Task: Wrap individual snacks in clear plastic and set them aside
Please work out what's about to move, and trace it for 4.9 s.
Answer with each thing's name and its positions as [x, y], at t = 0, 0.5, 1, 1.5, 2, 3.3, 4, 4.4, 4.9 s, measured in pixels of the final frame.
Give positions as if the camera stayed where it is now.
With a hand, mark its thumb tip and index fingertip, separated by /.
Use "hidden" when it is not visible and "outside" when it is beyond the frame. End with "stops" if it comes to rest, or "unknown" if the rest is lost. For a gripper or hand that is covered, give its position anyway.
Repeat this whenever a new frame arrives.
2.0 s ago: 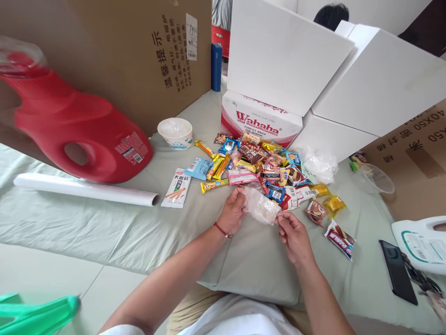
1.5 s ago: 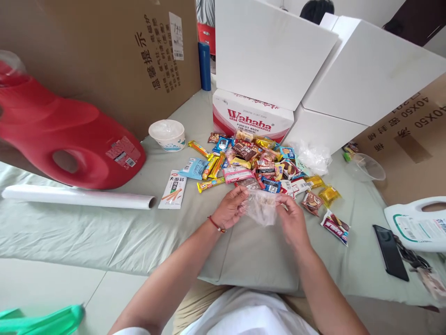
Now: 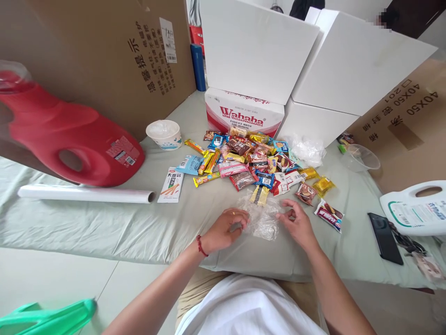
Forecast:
clear plastic wrap sheet: [263, 221] [254, 219] [271, 216] [261, 221] [243, 243] [260, 224] [270, 230] [267, 225] [245, 237]
left hand: [244, 231]/[248, 234] [243, 200]/[239, 189] [236, 191]/[232, 196] [240, 199]/[236, 205] [213, 196]/[209, 200] [201, 234]/[211, 243] [241, 218]/[241, 202] [233, 215]/[234, 199] [230, 215]/[233, 199]
right hand: [277, 212]/[282, 202] [262, 215]/[255, 217] [303, 244]/[295, 241] [267, 211]/[274, 195] [278, 216]/[279, 218] [278, 205]/[275, 206] [284, 218]/[286, 207] [291, 210]/[286, 212] [268, 182]/[267, 172]

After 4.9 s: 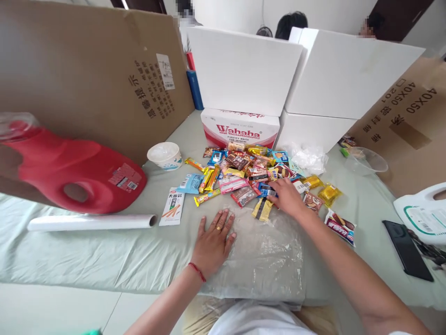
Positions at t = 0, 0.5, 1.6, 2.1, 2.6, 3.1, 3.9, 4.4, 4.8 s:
clear plastic wrap sheet: [263, 258] [263, 258] [263, 258] [263, 258] [263, 258] [252, 252] [263, 243] [260, 242] [265, 247]
blue snack packet: [266, 190] [248, 238] hidden [253, 256] stops
red-brown snack packet: [257, 173] hidden [248, 239] [250, 249] stops
left hand: [232, 234]/[235, 216] [233, 233]/[235, 215] [232, 234]/[233, 216] [230, 232]/[232, 215] [214, 304]/[225, 282] [202, 273]/[209, 275] [241, 259]/[247, 250] [232, 244]/[240, 232] [242, 242]/[250, 237]
right hand: [270, 195]/[268, 184] [254, 247]/[253, 231] [254, 246]/[249, 227] [255, 265]/[249, 237] [294, 314]/[281, 299] [292, 275]/[284, 277] [287, 244]/[289, 250] [248, 219]/[247, 212] [251, 214]/[250, 215]

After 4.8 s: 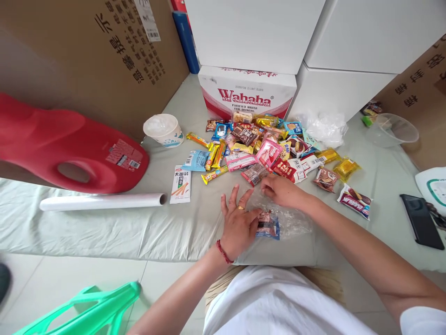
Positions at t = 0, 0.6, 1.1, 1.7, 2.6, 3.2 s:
clear plastic wrap sheet: [277, 221] [267, 232] [258, 232] [271, 229] [285, 212] [272, 213]
blue snack packet: [269, 229] [269, 229] [256, 233] [267, 228] [273, 203] [272, 215]
red-brown snack packet: [265, 221] [265, 221] [253, 228] [260, 224] hidden hidden
left hand: [255, 217]/[263, 213] [253, 213]/[237, 188] [243, 217]/[236, 224] [256, 223]/[247, 202] [285, 231]/[290, 225] [270, 222]/[270, 201]
right hand: [263, 190]/[262, 192] [262, 214]/[256, 212] [264, 237]/[248, 232] [273, 254]/[263, 247] [291, 212]/[276, 214] [281, 214]/[270, 202]

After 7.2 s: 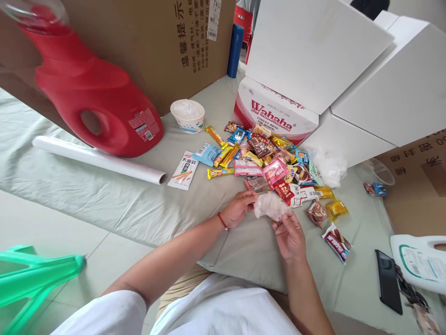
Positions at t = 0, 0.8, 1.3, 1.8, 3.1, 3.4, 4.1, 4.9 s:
clear plastic wrap sheet: [270, 206] [270, 202] [270, 199] [259, 200] [273, 213] [275, 219] [269, 223] [270, 240]
left hand: [260, 197]/[258, 202] [257, 190]/[251, 195] [256, 192]/[251, 196] [246, 184]/[248, 184] [249, 182]/[248, 193] [252, 184]/[251, 195] [253, 188]/[250, 188] [246, 196]/[244, 205]
right hand: [284, 215]/[284, 214] [282, 225]/[278, 221] [289, 211]/[288, 212] [274, 204]/[275, 203] [301, 225]/[300, 231] [304, 228]/[307, 234] [268, 194]/[266, 197] [293, 219]/[290, 220]

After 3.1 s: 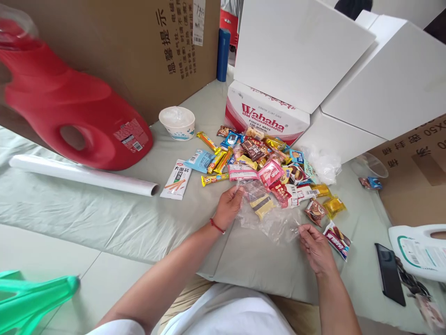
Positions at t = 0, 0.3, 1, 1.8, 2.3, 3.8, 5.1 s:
clear plastic wrap sheet: [270, 217] [272, 223] [268, 226] [263, 235] [249, 249] [265, 253] [254, 254]
yellow snack packet with black stripe: [262, 206] [262, 206] [262, 206] [262, 206] [262, 206] [262, 206] [257, 241]
left hand: [245, 187]/[244, 198] [247, 189]/[248, 200] [249, 193]/[247, 193] [242, 202]/[241, 212] [213, 203]/[208, 215] [242, 235]/[246, 214] [240, 230]/[246, 212]
right hand: [300, 227]/[300, 233] [303, 229]/[307, 234] [264, 198]/[263, 201] [291, 222]/[288, 223] [292, 232]/[291, 234] [307, 243]/[296, 230] [263, 250]/[256, 228]

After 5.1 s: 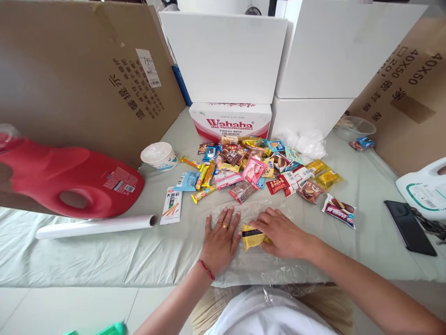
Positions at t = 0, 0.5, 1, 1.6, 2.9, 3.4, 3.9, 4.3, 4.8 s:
clear plastic wrap sheet: [265, 251] [265, 251] [265, 251] [265, 251] [265, 251] [265, 251] [265, 251] [265, 251] [258, 240]
yellow snack packet with black stripe: [254, 236] [249, 228] [249, 228] [249, 228] [249, 228] [248, 233] [254, 237] [251, 239] [251, 239]
yellow snack packet with black stripe: [268, 168] [267, 169] [278, 188] [247, 219] [244, 228] [249, 226] [254, 230] [249, 231] [249, 231]
left hand: [238, 231]/[240, 213] [227, 224]/[228, 206] [228, 224]/[228, 206] [228, 225]/[228, 207] [227, 225]/[228, 207] [227, 225]/[227, 207] [227, 225]/[227, 207] [225, 225]/[225, 206] [222, 230]/[224, 211]
right hand: [262, 243]/[250, 225] [269, 174]/[263, 166] [283, 189]/[286, 184] [254, 225]/[251, 204] [252, 241]/[241, 221] [252, 237]/[245, 218] [261, 239]/[247, 220] [256, 227]/[250, 208] [251, 204]/[248, 200]

